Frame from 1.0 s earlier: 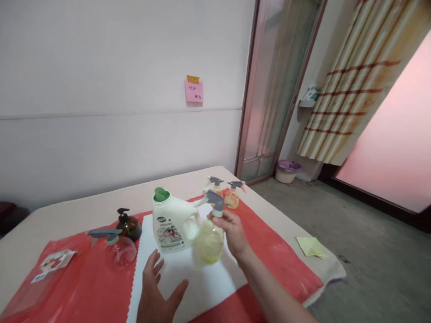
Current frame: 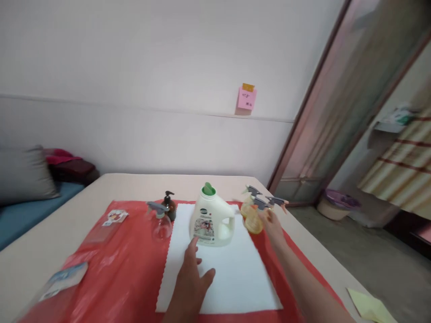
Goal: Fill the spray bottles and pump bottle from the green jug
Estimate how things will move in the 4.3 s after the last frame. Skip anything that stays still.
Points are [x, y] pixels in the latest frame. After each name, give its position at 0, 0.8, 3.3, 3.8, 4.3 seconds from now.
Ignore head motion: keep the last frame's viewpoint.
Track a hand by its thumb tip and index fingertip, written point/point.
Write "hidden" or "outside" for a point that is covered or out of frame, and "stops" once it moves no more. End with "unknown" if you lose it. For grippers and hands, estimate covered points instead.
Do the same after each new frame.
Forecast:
clear pink bottle: [162, 228] [160, 229] [182, 246] [189, 251] [194, 255]
gray and green spray head: [158, 208] [153, 207] [265, 248] hidden hidden
pale green detergent jug: [211, 220] [211, 220] [213, 219] [248, 228] hidden
left hand: [209, 268]/[196, 239] [157, 245]/[146, 235] [191, 249]/[176, 231] [195, 263]/[186, 238] [199, 271]/[190, 240]
right hand: [262, 213]/[264, 211] [152, 217]/[155, 216] [219, 216]/[218, 204] [240, 241]/[253, 202] unknown

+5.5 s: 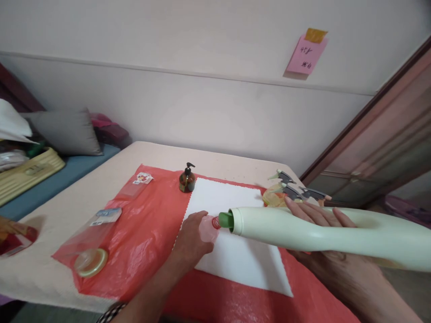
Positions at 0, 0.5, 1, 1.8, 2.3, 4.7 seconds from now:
pale green detergent jug: [327, 233] [327, 234] [328, 235] [328, 237] [329, 239] [331, 243]
left hand: [207, 244]/[206, 212] [208, 246]/[207, 213] [209, 248]/[207, 214] [207, 250]/[206, 217] [208, 251]/[207, 217] [209, 254]/[209, 221]
right hand: [287, 234]/[286, 204] [297, 234]/[283, 206] [303, 235]/[284, 206] [307, 239]/[279, 210] [307, 237]/[279, 211] [321, 246]/[280, 216]

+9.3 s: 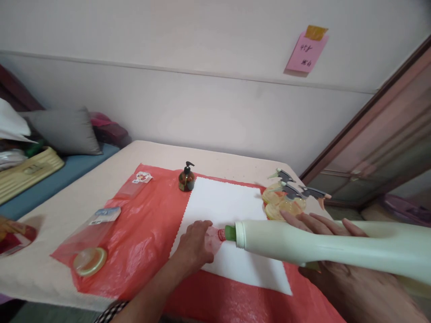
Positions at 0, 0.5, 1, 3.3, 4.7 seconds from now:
clear pink bottle: [213, 240] [213, 240] [213, 240] [191, 221] [206, 234]
gray and green spray head: hidden hidden hidden [283, 235] [328, 239]
pale green detergent jug: [332, 247] [332, 248] [332, 248] [222, 186] [222, 186]
left hand: [206, 259]/[210, 224] [206, 259]/[210, 225] [206, 260]/[211, 225] [197, 224]/[191, 203] [211, 239]/[208, 216]
right hand: [319, 255]/[278, 218] [315, 250]/[283, 218] [314, 251]/[281, 218] [244, 215]/[248, 214] [318, 226]/[319, 227]

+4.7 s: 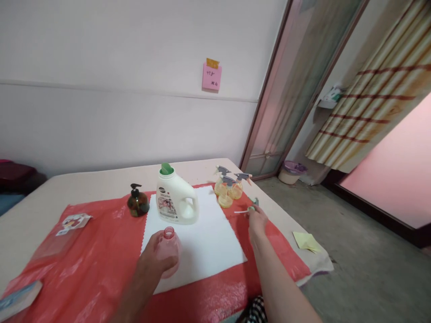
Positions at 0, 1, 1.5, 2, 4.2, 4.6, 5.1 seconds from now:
clear pink bottle: [167, 252] [175, 249] [179, 248] hidden [188, 277] [189, 262] [191, 264]
gray and green spray head: [255, 207] [179, 229] [180, 226] [178, 224] [193, 230] [197, 225] [195, 225]
right hand: [249, 201]/[251, 201] [184, 245]/[177, 239] [188, 237]/[177, 232] [182, 231]/[196, 219] [203, 236]/[192, 215] [191, 246]/[188, 210] [194, 239]/[187, 210]

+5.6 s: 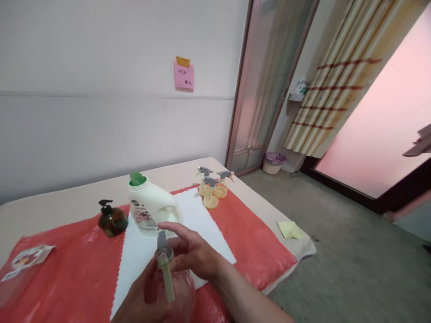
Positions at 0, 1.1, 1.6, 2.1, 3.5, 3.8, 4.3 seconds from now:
clear pink bottle: [172, 293] hidden [229, 201] stops
gray and green spray head: [164, 249] hidden [235, 187] stops
dark green round pump bottle: [113, 222] [113, 222] [113, 222] [113, 222] [128, 246] [160, 257] [165, 262]
black pump head: [106, 206] [106, 206] [106, 206] [106, 206] [93, 228] [160, 239] [184, 222]
left hand: [173, 295]/[171, 255] [150, 257]/[136, 242] [149, 256]/[140, 246] [126, 254]/[122, 251] [133, 240]/[109, 235] [175, 260]/[145, 244] [171, 275]/[155, 246]

